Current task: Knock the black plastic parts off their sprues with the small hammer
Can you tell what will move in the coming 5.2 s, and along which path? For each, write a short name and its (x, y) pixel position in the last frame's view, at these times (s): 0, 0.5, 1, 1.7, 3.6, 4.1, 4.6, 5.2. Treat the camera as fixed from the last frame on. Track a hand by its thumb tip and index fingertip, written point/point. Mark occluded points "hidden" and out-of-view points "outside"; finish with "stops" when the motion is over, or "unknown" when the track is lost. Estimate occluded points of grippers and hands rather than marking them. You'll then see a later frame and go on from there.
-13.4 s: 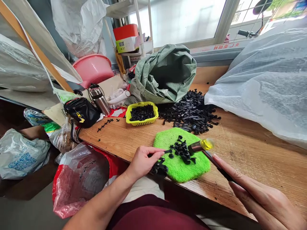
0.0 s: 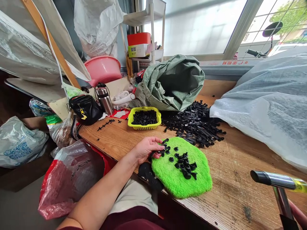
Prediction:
small hammer with yellow and black tips: hidden hidden (195, 151) (192, 143) hidden (209, 151) (196, 141) (187, 148)
black plastic sprue with parts: (164, 148) (164, 148) (164, 147) (164, 147) (174, 139) (174, 142) stops
left hand: (168, 149)/(162, 144) (168, 148)/(162, 144) (166, 148)/(162, 144) (168, 148)/(162, 144) (178, 140)/(172, 135) (178, 142)/(170, 136) (179, 142)/(168, 135) (180, 142)/(167, 135)

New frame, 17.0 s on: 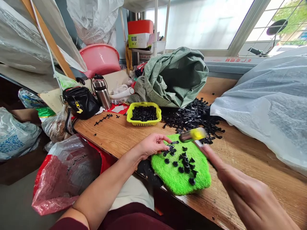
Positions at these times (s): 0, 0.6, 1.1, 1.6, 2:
small hammer with yellow and black tips: (201, 147) (185, 155) (208, 168) (195, 161) (180, 161)
black plastic sprue with parts: (171, 148) (169, 150) (167, 150) stops
left hand: (172, 150)/(172, 146) (171, 151)/(171, 146) (171, 152)/(166, 144) (171, 153)/(164, 144) (173, 153)/(163, 144)
right hand: (218, 175)/(201, 150) (215, 179)/(192, 154) (226, 195)/(214, 169) (218, 191)/(199, 164) (215, 190)/(195, 163)

